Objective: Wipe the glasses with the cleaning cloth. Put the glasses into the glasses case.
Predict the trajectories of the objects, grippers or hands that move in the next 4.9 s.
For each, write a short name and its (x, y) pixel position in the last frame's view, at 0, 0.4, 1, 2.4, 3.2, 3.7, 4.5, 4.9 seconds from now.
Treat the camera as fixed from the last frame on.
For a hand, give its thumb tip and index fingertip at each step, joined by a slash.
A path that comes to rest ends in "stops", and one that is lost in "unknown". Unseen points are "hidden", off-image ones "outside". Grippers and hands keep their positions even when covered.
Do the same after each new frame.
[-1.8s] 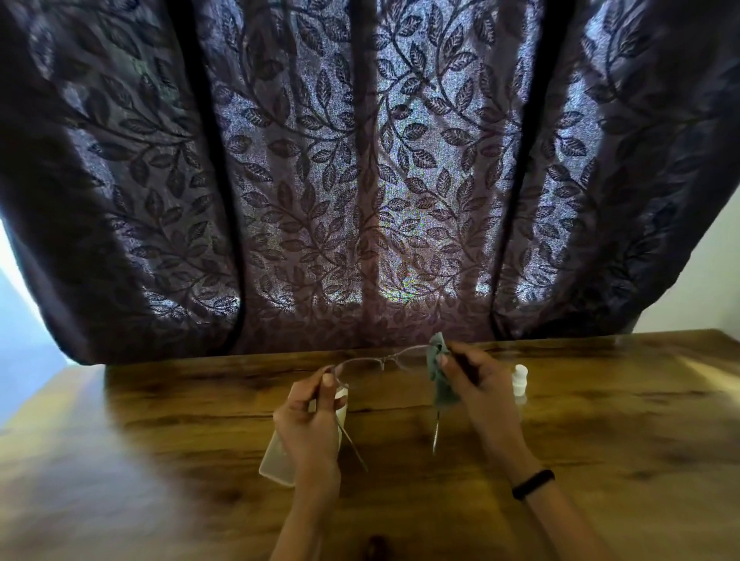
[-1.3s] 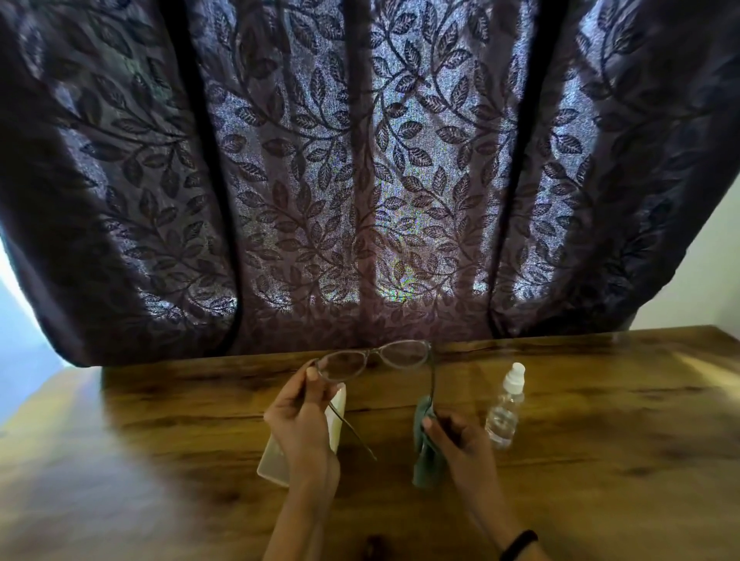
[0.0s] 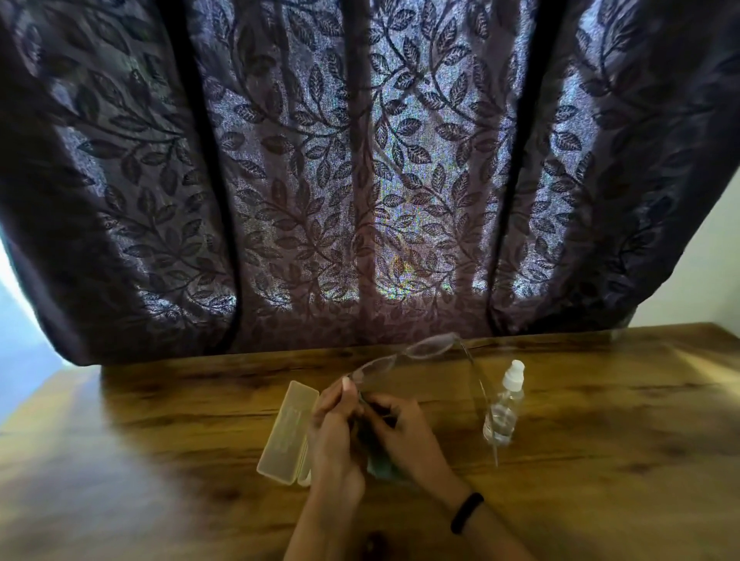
thin-framed eyeglasses: (401, 356) (382, 346) (403, 359) (355, 343) (381, 362) (397, 432) (399, 433) (391, 420)
green cleaning cloth: (376, 453) (402, 484) (384, 461) (455, 476) (444, 452) stops
left hand: (354, 379)/(360, 375) (339, 374)/(339, 377) (359, 384)/(365, 387) (315, 375)/(323, 371) (332, 386)/(344, 380) (339, 416)/(337, 376) (350, 413)/(344, 380) (340, 414)/(334, 383)
right hand: (355, 403)/(343, 408) (383, 444)/(384, 469) (357, 401)/(347, 414) (434, 436)/(434, 437) (456, 360)/(432, 382) (450, 381)/(434, 383) (427, 412)/(414, 403) (442, 415)/(434, 401)

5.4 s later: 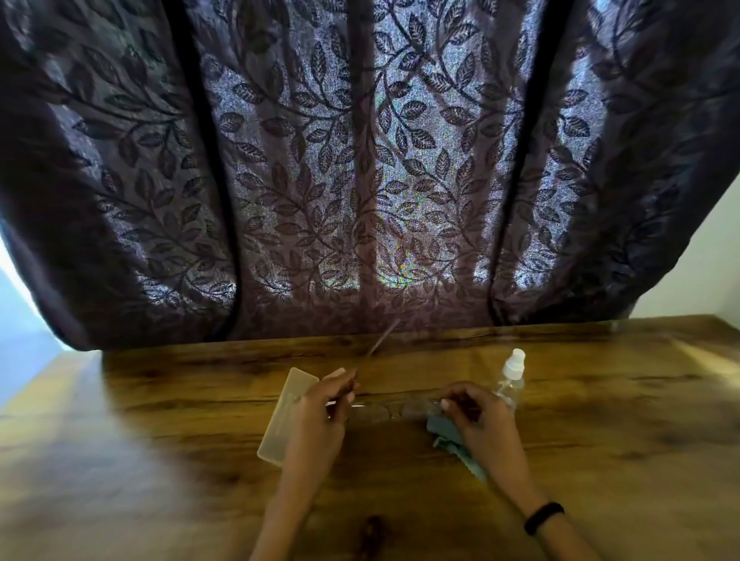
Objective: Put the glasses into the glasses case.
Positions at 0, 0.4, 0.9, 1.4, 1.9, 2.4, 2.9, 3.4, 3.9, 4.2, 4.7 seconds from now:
thin-framed eyeglasses: (394, 408) (399, 408) (344, 405) (310, 402) (320, 408) (336, 412) (335, 417) (334, 422) (333, 415) (330, 408) (330, 404)
translucent plastic glasses case: (296, 418) (296, 418) (296, 418) (296, 418) (296, 418) (320, 411) (322, 409) (323, 409) (315, 406) stops
left hand: (351, 392)/(355, 363) (367, 414)/(378, 392) (325, 429)/(331, 414) (288, 418)/(297, 404) (300, 418)/(306, 404) (312, 411)/(317, 401) (322, 423)/(321, 406) (325, 443)/(318, 404) (334, 436)/(317, 399) (346, 425)/(320, 402) (346, 412)/(325, 391)
right hand: (443, 401)/(439, 397) (436, 385)/(442, 385) (367, 351)/(356, 347) (322, 351)/(314, 346) (341, 363)/(332, 356) (354, 372)/(348, 366) (360, 384)/(359, 380) (365, 390)/(364, 383) (365, 381)/(365, 373) (360, 380)/(355, 372) (367, 380)/(363, 366)

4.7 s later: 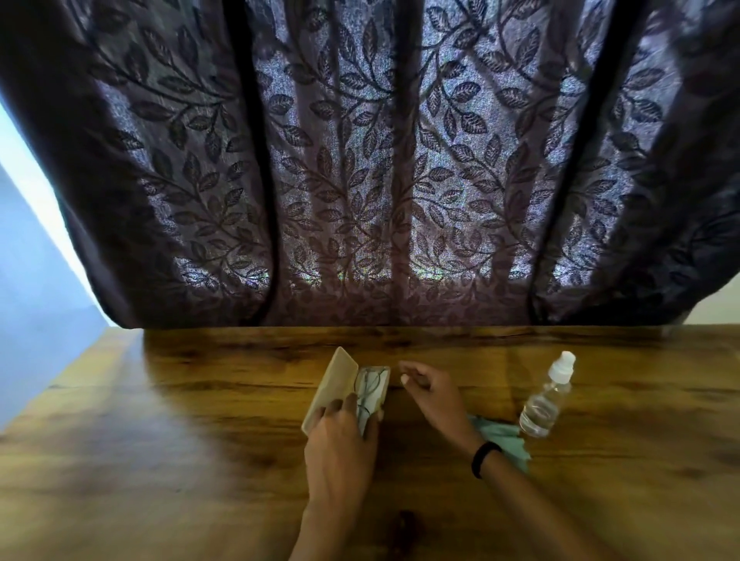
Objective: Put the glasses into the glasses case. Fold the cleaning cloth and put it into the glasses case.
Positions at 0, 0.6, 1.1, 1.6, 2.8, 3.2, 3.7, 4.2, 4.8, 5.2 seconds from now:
thin-framed eyeglasses: (369, 397) (361, 411) stops
green cleaning cloth: (504, 440) (504, 440) (504, 440) (504, 440) (493, 447) (500, 436) (474, 362) (466, 425) (466, 422) (461, 417)
clear spray bottle with white top: (547, 397) (547, 397) (551, 399) (538, 384) (521, 369) stops
left hand: (382, 405)/(360, 382) (513, 391)/(490, 360) (551, 410)/(539, 369) (537, 386)/(530, 366) (471, 427)/(473, 421) (473, 404)/(478, 404) (467, 344)/(470, 331) (461, 462)/(468, 444) (440, 413)/(442, 400) (442, 403)/(438, 377)
right hand: (402, 373)/(397, 359) (556, 344)/(558, 325) (556, 386)/(568, 357) (546, 372)/(554, 355) (498, 427)/(499, 423) (509, 407)/(506, 403) (510, 354)/(504, 346) (502, 456)/(500, 456) (488, 402)/(485, 397) (485, 392)/(484, 388)

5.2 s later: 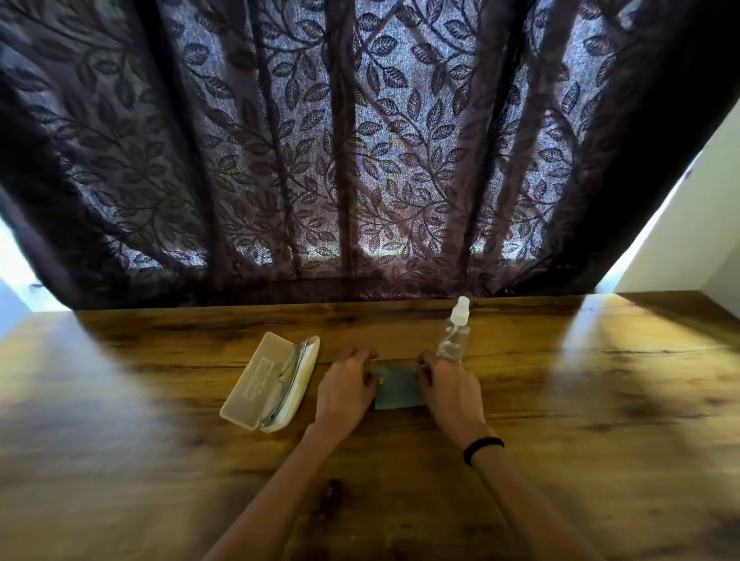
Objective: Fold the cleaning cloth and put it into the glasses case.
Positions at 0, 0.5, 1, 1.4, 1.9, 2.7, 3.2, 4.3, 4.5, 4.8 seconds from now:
green cleaning cloth: (398, 387) (397, 387) (382, 387) (378, 386) (380, 384) (268, 366) (290, 379) hidden hidden hidden
translucent plastic glasses case: (272, 383) (272, 383) (272, 383) (272, 383) (272, 383) (272, 383) (272, 383) (297, 389) (304, 389) (306, 389)
left hand: (379, 375)/(376, 350) (385, 398)/(388, 377) (361, 388)/(369, 367) (361, 382)/(386, 355) (383, 401)/(381, 371) (260, 362)/(258, 362) (278, 362)/(273, 359) (323, 370)/(293, 355) (335, 377)/(295, 356) (339, 386)/(292, 349)
right hand: (419, 363)/(420, 359) (411, 390)/(421, 385) (388, 382)/(386, 347) (381, 404)/(375, 384) (398, 372)/(395, 371) (274, 344)/(279, 340) (290, 358)/(294, 358) (313, 371)/(327, 355) (331, 367)/(326, 356) (323, 357)/(326, 356)

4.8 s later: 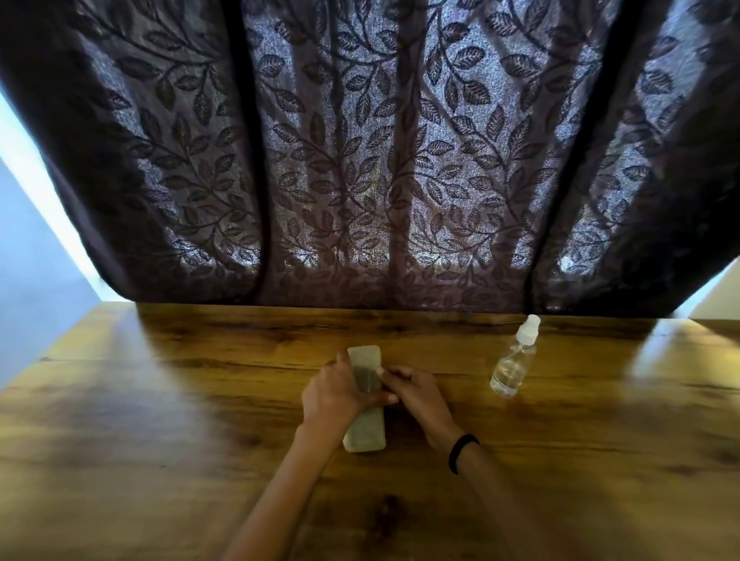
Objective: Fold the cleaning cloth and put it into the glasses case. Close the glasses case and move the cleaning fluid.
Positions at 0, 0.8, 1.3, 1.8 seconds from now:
clear spray bottle with white top: (515, 359) (515, 359) (515, 359) (500, 354)
left hand: (392, 398)/(342, 355) (389, 394)/(345, 354) (484, 357)/(467, 320) (507, 334)/(505, 326)
right hand: (378, 367)/(377, 365) (376, 375)/(383, 378) (527, 313)/(554, 303) (504, 333)/(508, 334)

